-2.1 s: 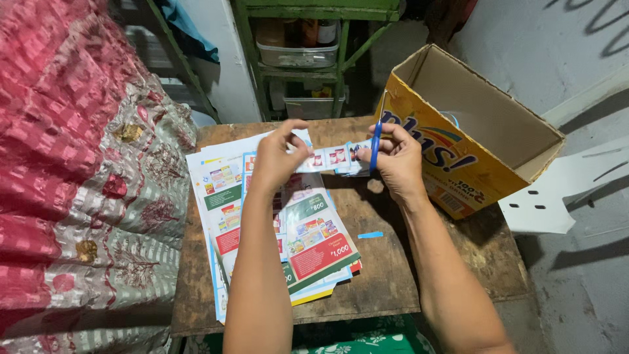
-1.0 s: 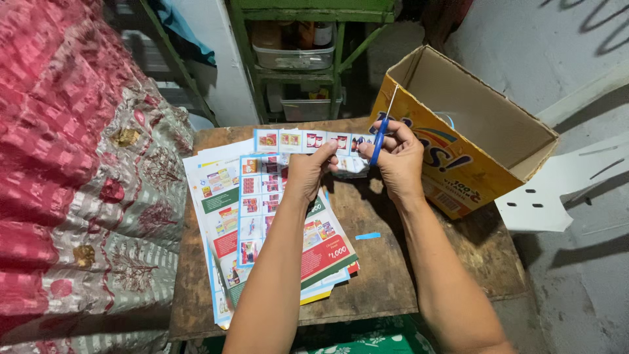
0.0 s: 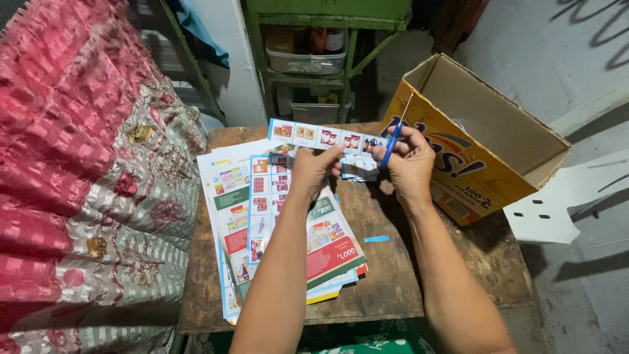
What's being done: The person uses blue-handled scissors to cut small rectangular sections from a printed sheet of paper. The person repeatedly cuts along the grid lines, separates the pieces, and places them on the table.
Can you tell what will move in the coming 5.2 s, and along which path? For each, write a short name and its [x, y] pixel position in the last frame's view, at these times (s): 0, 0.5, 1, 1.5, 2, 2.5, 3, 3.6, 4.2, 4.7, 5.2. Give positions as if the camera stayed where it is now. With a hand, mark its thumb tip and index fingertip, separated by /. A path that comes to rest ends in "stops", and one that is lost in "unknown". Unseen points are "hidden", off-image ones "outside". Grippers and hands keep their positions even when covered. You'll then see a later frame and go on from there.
blue-handled scissors: [393, 140] [372, 157] [359, 166] [367, 161] [359, 164] [359, 162] [360, 162] [360, 162] [359, 162] [362, 169] [359, 178]
narrow printed paper strip: [327, 138] [303, 134] [306, 134] [304, 134] [313, 134] [320, 135] [322, 136] [321, 135] [322, 140] [327, 147] [319, 156]
left hand: [340, 146]/[338, 146] [321, 135]/[322, 135] [325, 132]/[325, 134] [323, 133]/[324, 136] [332, 135]/[332, 136] [338, 136]/[339, 140] [340, 137]/[340, 140] [339, 138]/[340, 141] [340, 144]/[343, 150] [335, 147]/[337, 154] [322, 149]/[318, 145]
right hand: [377, 148]/[389, 131] [359, 167]/[357, 154] [350, 179]/[346, 168] [356, 169]/[352, 159] [350, 178]/[344, 165] [350, 176]/[343, 158] [349, 174]/[344, 159] [349, 176]/[344, 161] [349, 172]/[346, 165] [352, 176]/[351, 173] [350, 186]/[352, 186]

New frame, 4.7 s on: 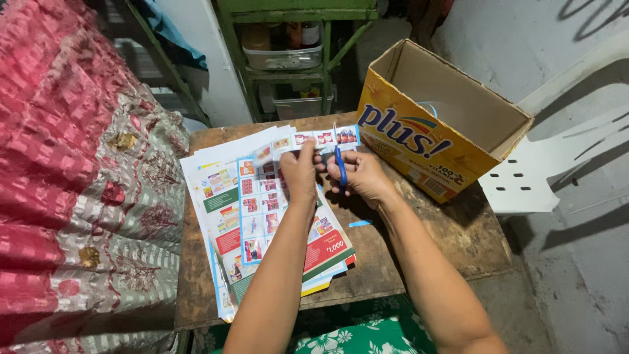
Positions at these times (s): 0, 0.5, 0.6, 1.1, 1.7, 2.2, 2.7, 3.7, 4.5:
narrow printed paper strip: [304, 141] [296, 150] [288, 150] [289, 139] [305, 143] [304, 144] [307, 145] [294, 137] [315, 138]
left hand: [311, 140]/[314, 147] [299, 143]/[295, 139] [302, 145]/[297, 139] [297, 136]/[295, 134] [314, 143]/[320, 152] [313, 143]/[316, 147] [315, 145]/[320, 154] [291, 138]/[286, 139] [311, 137]/[305, 138]
right hand: [329, 167]/[329, 164] [328, 177]/[332, 177] [329, 178]/[332, 177] [331, 178]/[326, 166] [323, 182]/[319, 167] [323, 181]/[320, 169] [325, 178]/[324, 170] [328, 174]/[329, 168] [323, 178]/[317, 161]

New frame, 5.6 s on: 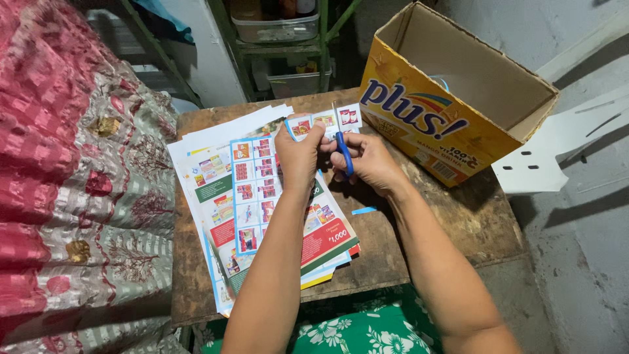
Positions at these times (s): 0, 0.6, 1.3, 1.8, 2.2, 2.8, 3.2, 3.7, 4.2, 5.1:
blue-handled scissors: [342, 146] [344, 153] [336, 150] [338, 148] [339, 148] [342, 152] [351, 145] [362, 140] [362, 139] [330, 160]
narrow printed paper strip: [323, 122] [313, 130] [325, 115] [329, 116] [327, 116] [323, 130] [321, 134] [340, 131] [345, 135] hidden
blue-bordered printed grid sheet: [255, 192] [255, 192] [255, 192] [255, 192] [255, 192] [255, 192] [255, 192] [255, 192] [255, 192] [284, 177]
left hand: [320, 121]/[314, 121] [299, 128]/[294, 120] [311, 116]/[306, 112] [315, 117]/[310, 113] [314, 117]/[309, 113] [318, 128]/[313, 122] [310, 132]/[304, 126] [326, 133]/[325, 127] [318, 128]/[315, 113] [283, 133]/[261, 103]
right hand: [331, 157]/[327, 147] [333, 159]/[337, 158] [326, 165]/[319, 147] [327, 162]/[321, 146] [328, 164]/[330, 154] [331, 158]/[329, 155] [340, 157]/[343, 154] [347, 152]/[354, 146] [348, 151]/[354, 144] [317, 180]/[316, 156]

